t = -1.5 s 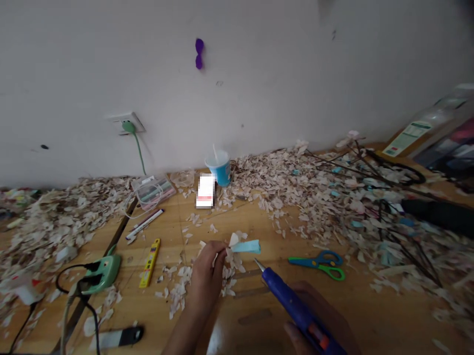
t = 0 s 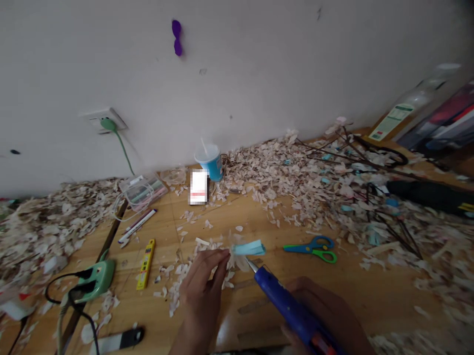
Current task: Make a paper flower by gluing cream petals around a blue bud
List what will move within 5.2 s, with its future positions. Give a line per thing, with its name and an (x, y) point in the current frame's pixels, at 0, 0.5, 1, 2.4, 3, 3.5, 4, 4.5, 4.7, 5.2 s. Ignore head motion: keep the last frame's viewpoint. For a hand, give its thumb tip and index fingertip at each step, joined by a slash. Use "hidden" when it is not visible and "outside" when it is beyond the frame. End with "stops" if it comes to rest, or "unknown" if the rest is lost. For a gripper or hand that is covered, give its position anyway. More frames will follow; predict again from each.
paper flower with blue bud and cream petals: (244, 250) (244, 249) (246, 253) (193, 245) (140, 268) (195, 252) (226, 260) (236, 264) (236, 264) (231, 260)
blue hot glue gun: (289, 308) (281, 313) (275, 316) (263, 270) (254, 262) stops
cream petal: (239, 229) (239, 229) (239, 229) (239, 229) (239, 229) (235, 232) (238, 265) (248, 286) (246, 279) (244, 278)
left hand: (223, 260)/(229, 257) (227, 265)/(231, 257) (226, 268)/(233, 266) (181, 260)/(183, 256) (133, 288)/(129, 287) (184, 267)/(184, 264) (229, 269)/(219, 271) (238, 269)/(231, 273) (237, 268)/(230, 270) (227, 268)/(221, 273)
right hand: (289, 319)/(284, 312) (286, 323)/(278, 315) (279, 323)/(278, 316) (268, 279)/(264, 268) (270, 231)/(257, 230) (241, 230)/(237, 232) (258, 281)/(242, 271) (278, 300)/(252, 285) (274, 299)/(247, 282) (278, 302)/(250, 281)

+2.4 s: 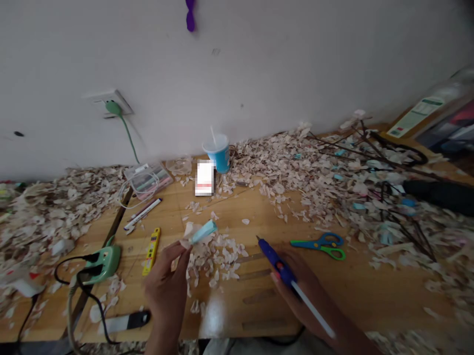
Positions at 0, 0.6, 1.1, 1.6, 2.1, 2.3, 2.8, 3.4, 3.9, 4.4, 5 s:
paper flower with blue bud and cream petals: (200, 235) (146, 255) (201, 242) (236, 251) (247, 256) (247, 256) (241, 252) (229, 232) (230, 231) (209, 233) (140, 243)
blue hot glue gun: (276, 263) (267, 255) (267, 255) (267, 255) (267, 255) (267, 255) (267, 255) (275, 267) stops
cream petal: (245, 221) (245, 221) (241, 225) (255, 258) (269, 279) (265, 273) (255, 270) hidden hidden hidden hidden
left hand: (188, 249)/(190, 246) (139, 274)/(135, 273) (191, 256)/(190, 253) (239, 260)/(229, 262) (250, 261)/(242, 265) (249, 261)/(242, 262) (237, 260)/(230, 265) (220, 250)/(220, 244) (222, 244)/(222, 241) (203, 251)/(199, 247) (141, 261)/(136, 260)
right hand: (276, 272)/(271, 261) (277, 224)/(264, 223) (249, 222)/(243, 225) (278, 275)/(259, 264) (304, 297)/(270, 279) (298, 295)/(265, 275) (300, 298)/(268, 274) (285, 295)/(281, 263) (267, 269)/(264, 247) (261, 347)/(251, 332) (223, 261)/(217, 259)

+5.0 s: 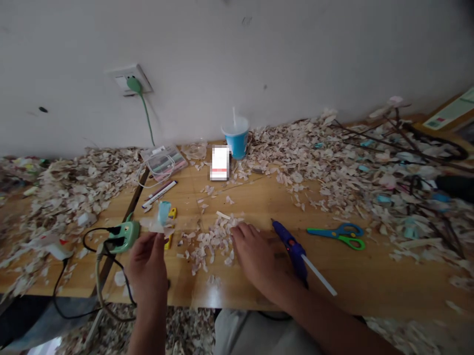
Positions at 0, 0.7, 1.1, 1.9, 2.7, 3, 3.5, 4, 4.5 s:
paper flower with blue bud and cream petals: (161, 217) (182, 224) (186, 222) (184, 224) (190, 221) (193, 221) (226, 227) (261, 224) (273, 229)
cream petal: hidden hidden hidden hidden hidden hidden hidden (321, 246) (307, 234)
left hand: (163, 232)/(158, 232) (178, 239)/(176, 238) (180, 236)/(180, 236) (177, 240)/(177, 239) (184, 236)/(183, 234) (191, 236)/(188, 236) (230, 240)/(230, 238) (263, 242)/(266, 244) (268, 242)/(269, 241)
right hand: (238, 240)/(232, 239) (205, 247)/(208, 242) (210, 237)/(210, 239) (211, 234)/(210, 237) (213, 231)/(212, 232) (213, 231)/(213, 233) (291, 313)/(274, 303) (339, 267)/(322, 242) (320, 250)/(309, 229)

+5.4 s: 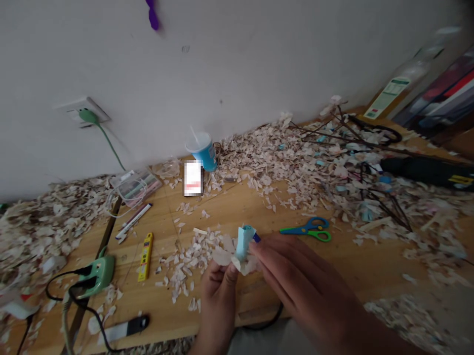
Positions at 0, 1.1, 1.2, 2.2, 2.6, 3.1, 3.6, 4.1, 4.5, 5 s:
paper flower with blue bud and cream petals: (241, 248) (243, 248) (244, 248) (246, 249) (247, 249) (246, 249) (245, 250) (227, 250) (223, 243) (232, 229)
blue hot glue gun: (256, 238) (256, 238) (256, 238) (256, 238) (256, 238) (256, 238) (256, 238) (256, 238) (259, 252) hidden
left hand: (234, 266)/(232, 268) (237, 261)/(243, 262) (237, 262)/(242, 261) (238, 262)/(245, 261) (238, 262)/(245, 262) (237, 260)/(242, 264) (237, 261)/(243, 262) (224, 258)/(225, 259) (214, 255)/(212, 253) (218, 240)/(222, 237)
right hand: (267, 278)/(247, 248) (266, 270)/(247, 242) (267, 269)/(250, 242) (266, 262)/(254, 258) (266, 264)/(255, 256) (267, 264)/(252, 256) (264, 266)/(251, 256) (309, 238)/(303, 228) (259, 270)/(257, 255) unknown

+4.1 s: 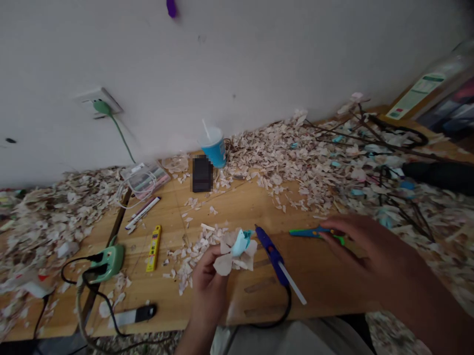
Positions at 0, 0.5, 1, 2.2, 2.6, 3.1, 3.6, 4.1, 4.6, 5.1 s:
paper flower with blue bud and cream petals: (238, 248) (234, 240) (242, 226) (253, 228) (251, 229) (249, 229) (248, 227) (196, 220) (181, 229) (175, 238)
blue hot glue gun: (273, 253) (270, 252) hidden (292, 269) (292, 274) (294, 274) (295, 275) (280, 238) (281, 242) (281, 242)
left hand: (234, 255)/(235, 256) (224, 252)/(221, 249) (228, 237)/(232, 234) (235, 242)/(240, 237) (234, 242)/(239, 237) (233, 244)/(238, 239) (233, 242)/(237, 238) (190, 236)/(190, 234) (177, 244)/(176, 245) (171, 253)/(170, 252)
right hand: (325, 241)/(319, 231) (268, 270)/(266, 254) unknown

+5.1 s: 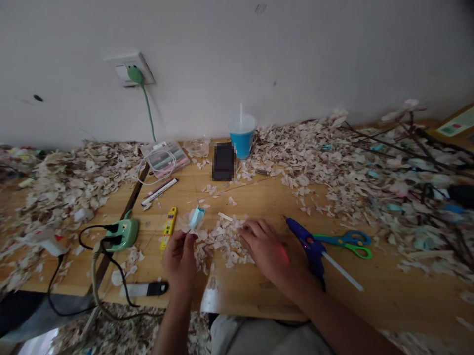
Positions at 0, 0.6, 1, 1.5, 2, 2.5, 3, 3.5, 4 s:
paper flower with blue bud and cream petals: (195, 220) (199, 221) (204, 221) (207, 219) (211, 222) (217, 222) (229, 232) (240, 272) (301, 316)
cream petal: hidden hidden hidden hidden hidden hidden (256, 228) (286, 271) (306, 284)
left hand: (191, 234)/(188, 233) (195, 235)/(194, 235) (198, 236)/(197, 235) (202, 233)/(201, 231) (206, 236)/(203, 234) (209, 236)/(208, 233) (224, 242)/(220, 242) (248, 258)/(236, 258) (280, 288)/(282, 286)
right hand: (243, 239)/(238, 235) (246, 233)/(242, 231) (238, 229)/(237, 228) (253, 242)/(247, 242) (249, 233)/(246, 234) (252, 235)/(250, 238) (262, 236)/(261, 236) (300, 277)/(295, 280) (332, 306)/(317, 302)

